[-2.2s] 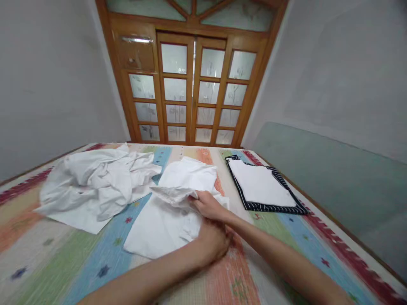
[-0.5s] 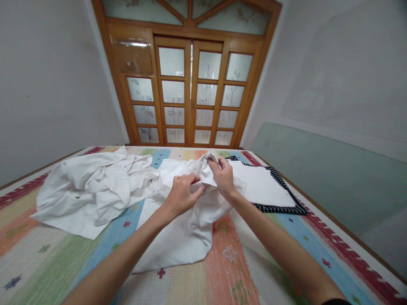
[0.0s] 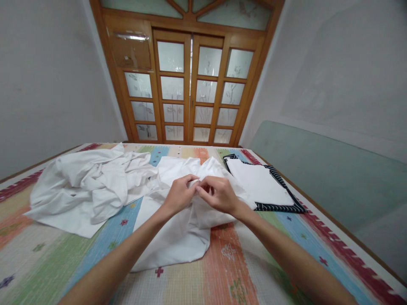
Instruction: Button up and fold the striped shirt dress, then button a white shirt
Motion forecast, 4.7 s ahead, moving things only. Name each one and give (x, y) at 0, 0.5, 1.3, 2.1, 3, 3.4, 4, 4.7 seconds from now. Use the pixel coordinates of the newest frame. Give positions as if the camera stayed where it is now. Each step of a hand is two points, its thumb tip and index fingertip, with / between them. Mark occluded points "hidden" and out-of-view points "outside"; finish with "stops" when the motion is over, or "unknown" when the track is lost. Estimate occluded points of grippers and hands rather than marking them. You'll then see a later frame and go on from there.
white button-up shirt: (184, 208) (184, 209) (184, 207) (177, 203) (179, 171) (183, 198) (187, 210) (187, 206)
left hand: (198, 183)/(202, 183) (201, 187)/(203, 187) (198, 188)/(203, 192) (159, 159)/(162, 161) (111, 127)/(111, 129) (157, 155)/(157, 159) (171, 219)/(166, 225) (159, 237)/(157, 245)
right hand: (199, 188)/(201, 192) (199, 188)/(203, 193) (202, 183)/(203, 194) (220, 171)/(217, 175) (236, 153)/(230, 149) (193, 175)/(195, 184) (176, 189)/(177, 194) (153, 214)/(162, 218)

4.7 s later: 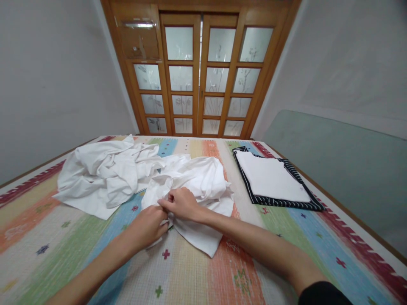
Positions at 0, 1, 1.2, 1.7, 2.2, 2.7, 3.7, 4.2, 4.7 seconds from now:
white button-up shirt: (193, 197) (186, 195) (186, 196) (186, 199) (186, 198) (187, 202) (187, 203) (187, 202) (190, 194)
left hand: (166, 223)/(163, 231) (184, 188)/(177, 186) (184, 185)/(182, 185) (178, 192)/(182, 189) (179, 192)/(181, 188) (180, 195)/(181, 190) (183, 200)/(183, 196) (182, 200)/(183, 196) (161, 183)/(158, 184)
right hand: (160, 202)/(168, 206) (187, 171)/(193, 179) (186, 170)/(191, 178) (178, 184)/(182, 191) (178, 188)/(186, 194) (181, 191)/(188, 195) (182, 191)/(186, 195) (180, 188)/(184, 194) (216, 151)/(212, 155)

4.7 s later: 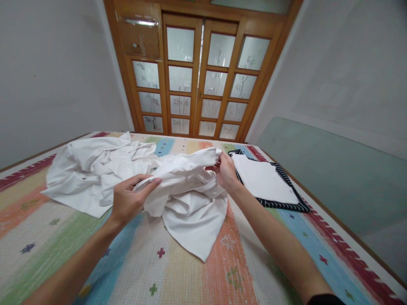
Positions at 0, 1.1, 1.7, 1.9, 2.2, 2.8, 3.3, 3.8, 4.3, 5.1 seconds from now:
white button-up shirt: (188, 193) (167, 157) (173, 183) (170, 187) (168, 184) (175, 188) (175, 188) (177, 188) stops
left hand: (160, 181)/(157, 182) (93, 110)/(84, 111) (152, 151)/(148, 153) (155, 166)/(150, 165) (140, 160)/(135, 160) (173, 180)/(171, 175) (176, 180)/(177, 182) (174, 178)/(178, 181) (175, 182)/(174, 186) (175, 184)/(170, 187)
right hand: (214, 153)/(211, 156) (251, 152)/(242, 152) (155, 178)/(159, 189) (159, 162)/(162, 176) (181, 160)/(185, 169) (175, 174)/(177, 182) (178, 171)/(182, 178) (175, 177)/(180, 181) (174, 180)/(177, 184) (184, 176)/(188, 178)

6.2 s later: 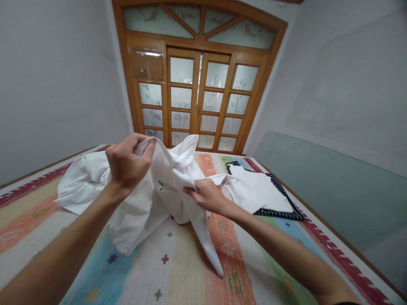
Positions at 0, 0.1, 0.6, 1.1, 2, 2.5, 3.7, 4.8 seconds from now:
white button-up shirt: (169, 191) (171, 188) (179, 197) (180, 197) (183, 198) (182, 200) (183, 202) (187, 200)
left hand: (154, 141)/(150, 144) (150, 142)/(144, 143) (167, 182)/(164, 184) (175, 180)/(180, 181) (190, 182)/(190, 186) (188, 188)/(190, 191) (189, 191)/(189, 193) (187, 186)/(186, 188)
right hand: (186, 188)/(193, 194) (198, 175)/(201, 181) (209, 172)/(207, 172) (191, 179)/(189, 180) (192, 179)/(195, 184) (189, 186)/(193, 190) (191, 189)/(192, 193) (202, 180)/(203, 187)

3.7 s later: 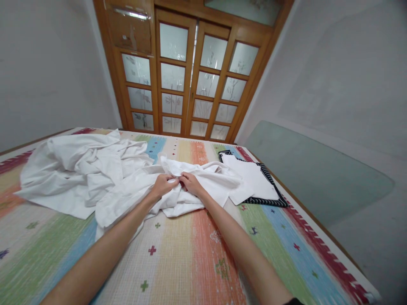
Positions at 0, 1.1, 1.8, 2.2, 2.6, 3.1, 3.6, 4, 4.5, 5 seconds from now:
left hand: (178, 180)/(178, 182) (175, 175)/(175, 177) (169, 169)/(168, 170) (186, 181)/(189, 175) (187, 178)/(187, 180) (186, 178)/(184, 182) (187, 180)/(184, 184) (183, 176)/(178, 182) (185, 177)/(178, 181) (188, 180)/(180, 178)
right hand: (180, 178)/(181, 182) (192, 169)/(193, 176) (197, 175)/(200, 180) (190, 172)/(193, 176) (194, 174)/(195, 177) (188, 178)/(191, 182) (185, 175)/(188, 182) (186, 177)/(188, 183) stops

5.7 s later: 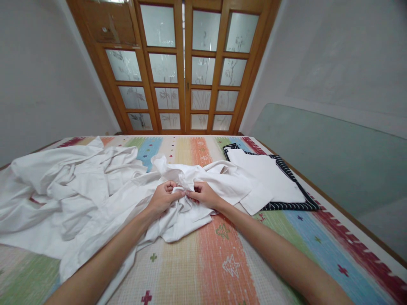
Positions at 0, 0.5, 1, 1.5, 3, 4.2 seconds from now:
white button-up shirt: (176, 202) (176, 203) (176, 203) (176, 202) (171, 198) (141, 207)
left hand: (187, 193)/(175, 191) (187, 194)/(175, 191) (187, 194)/(175, 192) (187, 193)/(184, 189) (172, 196)/(169, 194) unknown
right hand: (184, 194)/(191, 198) (185, 193)/(191, 197) (188, 194)/(194, 196) (191, 194)/(195, 194) (223, 157)/(221, 159) (152, 228)/(146, 205)

